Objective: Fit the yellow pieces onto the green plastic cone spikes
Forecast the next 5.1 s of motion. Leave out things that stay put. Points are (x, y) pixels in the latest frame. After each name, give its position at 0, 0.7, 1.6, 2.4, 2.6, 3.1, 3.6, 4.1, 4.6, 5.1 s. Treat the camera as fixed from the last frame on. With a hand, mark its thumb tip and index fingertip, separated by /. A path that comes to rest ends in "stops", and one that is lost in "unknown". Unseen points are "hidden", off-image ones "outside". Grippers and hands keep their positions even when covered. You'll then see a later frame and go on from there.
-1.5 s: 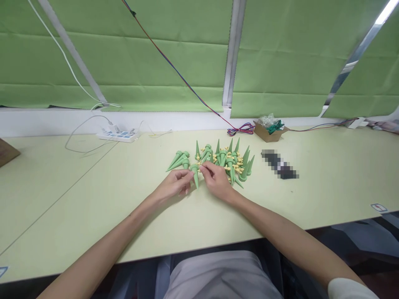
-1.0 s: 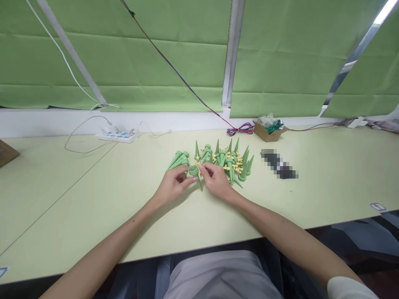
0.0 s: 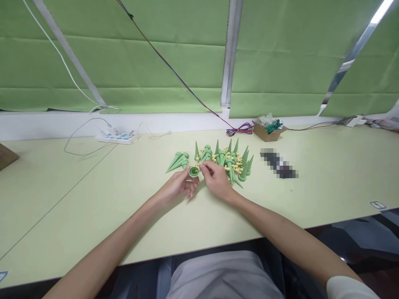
left hand: (193, 165)/(196, 181) (199, 179)/(195, 182) (197, 172)/(190, 172) (199, 173)/(194, 185) (199, 175)/(192, 185) (194, 176)/(196, 175) (197, 174)/(193, 179) (194, 166)/(196, 175) (196, 171)/(194, 179) (198, 175)/(193, 182)

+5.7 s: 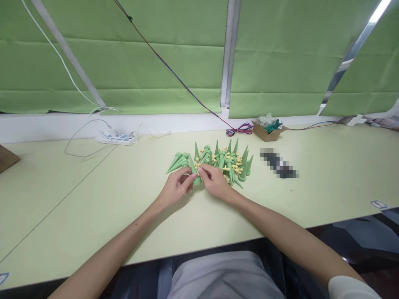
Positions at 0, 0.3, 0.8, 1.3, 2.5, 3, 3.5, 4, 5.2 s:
green plastic cone spike: (195, 172) (193, 171) (195, 172) (195, 173) (195, 173) (195, 175) (193, 187) stops
left hand: (199, 175)/(193, 182) (196, 169)/(195, 176) (197, 170)/(193, 185) (197, 170)/(195, 185) (197, 171)/(194, 186) (199, 171)/(195, 183) (196, 179)/(190, 189) (194, 177)/(187, 187) (180, 172)/(178, 175)
right hand: (199, 169)/(206, 178) (192, 175)/(202, 181) (187, 181)/(201, 185) (187, 182)/(199, 188) (187, 183)/(200, 188) (188, 179)/(203, 186) (195, 170)/(208, 181) (198, 169)/(206, 179) (210, 163)/(213, 154)

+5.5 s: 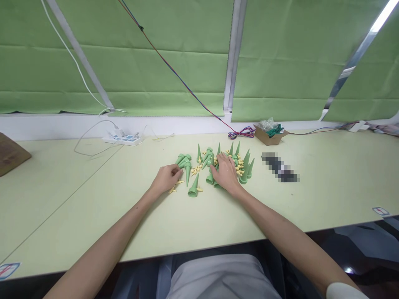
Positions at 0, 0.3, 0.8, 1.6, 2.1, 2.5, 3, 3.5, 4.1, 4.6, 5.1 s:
small yellow plastic piece: (178, 183) (178, 183) (178, 183) (178, 183) (179, 181) (183, 181) (192, 175) (194, 172) (197, 170) (202, 167) (201, 168)
left hand: (183, 171)/(180, 176) (179, 170)/(175, 175) (176, 182)/(171, 184) (173, 186)/(170, 185) (171, 182)/(170, 180) (188, 177)/(184, 181) (193, 172)/(188, 176) (198, 173)/(191, 178) (196, 173)/(192, 179) (201, 185)/(197, 189) (199, 185)/(199, 190)
right hand: (213, 165)/(215, 156) (213, 165)/(215, 156) (213, 166)/(215, 156) (213, 166)/(215, 157) (213, 166)/(214, 157) (211, 166)/(214, 157) (210, 159)/(215, 152) (196, 174)/(192, 171) (202, 169)/(198, 174) (207, 164)/(206, 171) (205, 165)/(202, 171)

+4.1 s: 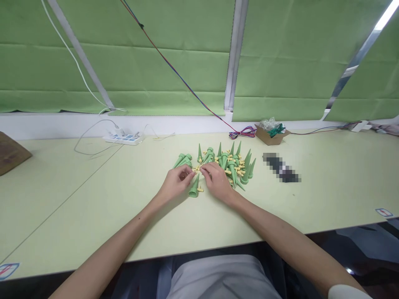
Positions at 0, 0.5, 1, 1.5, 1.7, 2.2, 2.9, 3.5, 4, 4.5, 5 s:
green plastic cone spike: (195, 189) (195, 189) (196, 188) (190, 180) (190, 180) (189, 180) (190, 180) stops
left hand: (197, 173)/(192, 179) (202, 185)/(198, 189) (200, 185)/(199, 190) (194, 170)/(193, 173) (195, 170)/(193, 173) (194, 169)/(192, 172) (195, 171)/(193, 174) stops
right hand: (202, 169)/(199, 173) (207, 164)/(206, 171) (205, 165)/(203, 171) (199, 172)/(196, 176) (199, 172)/(196, 177) (200, 172)/(198, 180) (199, 173)/(196, 177) (197, 174)/(199, 180) (198, 172)/(202, 181) (197, 177)/(196, 179) (196, 175)/(202, 184)

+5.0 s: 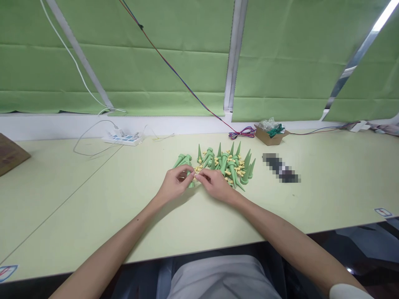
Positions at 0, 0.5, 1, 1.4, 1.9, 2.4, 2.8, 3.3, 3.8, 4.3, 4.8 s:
right hand: (196, 176)/(202, 184) (197, 176)/(194, 177) (197, 174)/(205, 184) (196, 174)/(201, 183) (197, 177)/(197, 181) (197, 174)/(204, 185) (195, 177)/(193, 176) (197, 176)/(200, 183) (197, 173)/(206, 185) (197, 178)/(196, 181) (196, 175)/(206, 185)

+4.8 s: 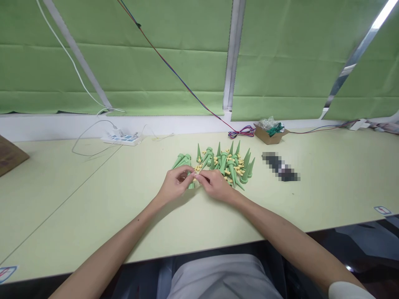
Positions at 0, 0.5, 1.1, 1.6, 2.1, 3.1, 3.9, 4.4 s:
left hand: (196, 174)/(195, 176) (195, 171)/(195, 175) (195, 171)/(194, 176) (196, 172)/(196, 177) (194, 170)/(194, 175) (194, 172)/(195, 176) (194, 172)/(195, 175) (192, 170)/(196, 165)
right hand: (195, 175)/(205, 185) (196, 176)/(196, 178) (197, 177)/(197, 179) (197, 176)/(201, 182) (196, 178)/(195, 177) (196, 179)/(198, 182) (197, 179)/(199, 182) (191, 185)/(197, 184)

